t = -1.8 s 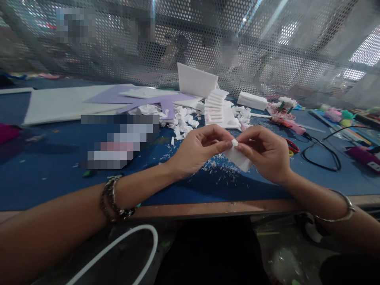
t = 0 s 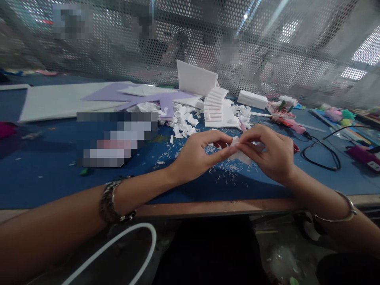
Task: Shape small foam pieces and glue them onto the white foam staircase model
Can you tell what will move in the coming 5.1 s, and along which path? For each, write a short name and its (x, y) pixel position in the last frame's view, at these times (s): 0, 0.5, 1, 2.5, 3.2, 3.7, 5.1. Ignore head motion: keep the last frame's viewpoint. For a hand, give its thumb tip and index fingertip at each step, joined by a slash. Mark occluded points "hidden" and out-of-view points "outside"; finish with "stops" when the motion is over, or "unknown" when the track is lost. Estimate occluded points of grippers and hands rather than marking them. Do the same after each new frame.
thin white foam strip: (239, 153) (237, 149) (238, 150) (229, 132) (218, 151) (217, 147) (218, 145)
left hand: (237, 149)/(235, 149) (232, 142)/(234, 137) (234, 143)/(234, 142) (220, 133)/(212, 133) (214, 164)/(214, 157) (207, 170)/(206, 168) (211, 170)/(210, 170)
right hand: (238, 145)/(239, 145) (239, 140)/(239, 141) (236, 143)/(240, 142) (245, 132)/(245, 131) (221, 166)/(217, 155) (218, 174)/(216, 173) (220, 167)/(222, 169)

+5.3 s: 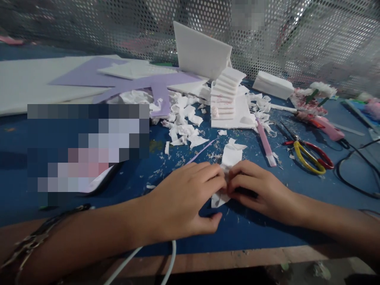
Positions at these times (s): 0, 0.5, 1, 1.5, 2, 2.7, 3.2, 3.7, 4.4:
thin white foam strip: (229, 165) (229, 165) (229, 165) (229, 162) (230, 164) (232, 160) (237, 159) (237, 168) (242, 181)
left hand: (217, 208)/(220, 196) (221, 200)/(218, 203) (219, 203)/(218, 208) (215, 198)/(216, 200) (216, 202)/(226, 191) (230, 192)/(222, 193) (244, 176)/(236, 178) (238, 171)/(236, 175) (240, 174)/(238, 175)
right hand: (233, 195)/(230, 197) (233, 198)/(235, 199) (225, 211)/(227, 206) (228, 201)/(230, 202) (235, 202)/(233, 205) (234, 190)/(234, 191) (245, 170)/(243, 173) (243, 169)/(245, 168) (244, 176)/(239, 165)

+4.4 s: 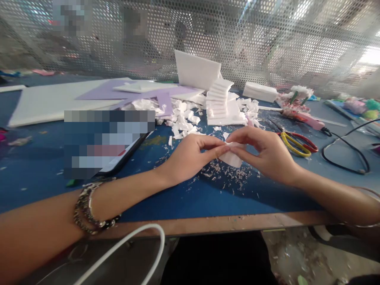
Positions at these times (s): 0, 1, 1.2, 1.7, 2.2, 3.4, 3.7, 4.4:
thin white foam strip: (232, 156) (233, 160) (234, 161) (234, 161) (235, 160) (237, 156) (237, 156) (240, 155)
left hand: (229, 148)/(230, 154) (232, 149)/(228, 152) (233, 148)/(230, 152) (231, 148)/(231, 151) (233, 151)/(231, 154) (233, 148)/(233, 145) (235, 147)/(230, 145) (237, 151)/(236, 147)
right hand: (232, 149)/(228, 143) (235, 153)/(230, 149) (236, 153)/(230, 152) (238, 153)/(232, 154) (239, 154)/(233, 154) (238, 146)/(239, 146) (238, 146)/(236, 145) (239, 146)/(240, 147)

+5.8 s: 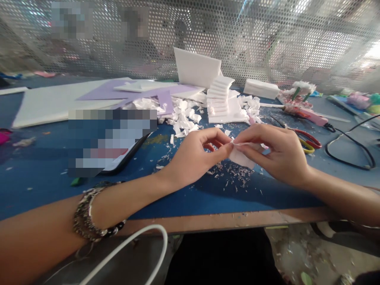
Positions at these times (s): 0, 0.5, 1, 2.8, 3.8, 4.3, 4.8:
thin white foam strip: (241, 156) (244, 160) (243, 157) (243, 156) (246, 159) (249, 159) (248, 157)
left hand: (234, 147)/(234, 149) (236, 149)/(235, 150) (237, 146)/(237, 146) (182, 89)/(189, 93) (239, 143)/(235, 148) (239, 148)/(237, 151) (240, 147)/(243, 149)

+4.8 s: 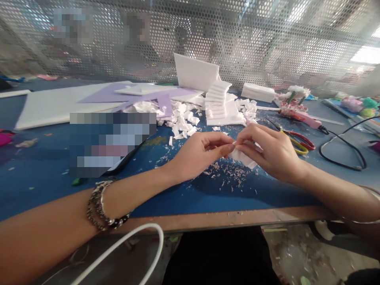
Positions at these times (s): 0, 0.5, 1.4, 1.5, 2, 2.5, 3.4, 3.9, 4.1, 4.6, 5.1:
left hand: (235, 148)/(238, 150) (237, 147)/(241, 145) (235, 144)/(234, 141) (236, 144)/(232, 144) (235, 144)/(237, 141) (237, 148)/(242, 141) (240, 147)/(242, 142) (237, 143)/(238, 144) stops
right hand: (239, 146)/(239, 147) (238, 144)/(242, 142) (239, 141)/(239, 144) (238, 140)/(237, 144) (241, 139)/(243, 142) (240, 145)/(246, 145) (242, 148)/(245, 140) (245, 152)/(233, 151) (247, 154)/(236, 152) (245, 152)/(232, 155) (239, 152)/(229, 147)

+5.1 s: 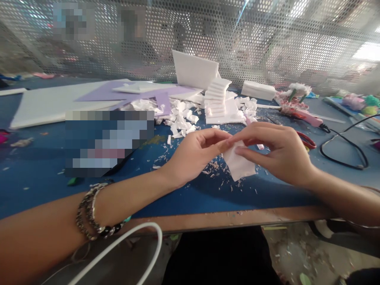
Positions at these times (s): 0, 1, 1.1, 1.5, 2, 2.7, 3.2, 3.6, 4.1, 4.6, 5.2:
thin white foam strip: (239, 163) (238, 160) (239, 160) (242, 157) (243, 156) (246, 158) (242, 158) (241, 156) (245, 161) (242, 165) (238, 156)
left hand: (234, 142)/(235, 144) (234, 141)/(232, 143) (234, 140)/(232, 142) (236, 141)/(234, 144) (236, 143)/(237, 142) (238, 144)/(239, 139) (237, 147)/(236, 144) (236, 142)/(235, 139) (239, 152)/(244, 149) (240, 148)/(240, 147) (238, 146)/(238, 143)
right hand: (238, 151)/(228, 146) (239, 148)/(228, 146) (240, 147)/(230, 145) (243, 148)/(234, 146) (240, 144)/(242, 146) (241, 141)/(245, 142) (242, 146)/(241, 143) (238, 145)/(245, 146) (240, 154)/(246, 143) (239, 153)/(241, 134) (242, 151)/(230, 147)

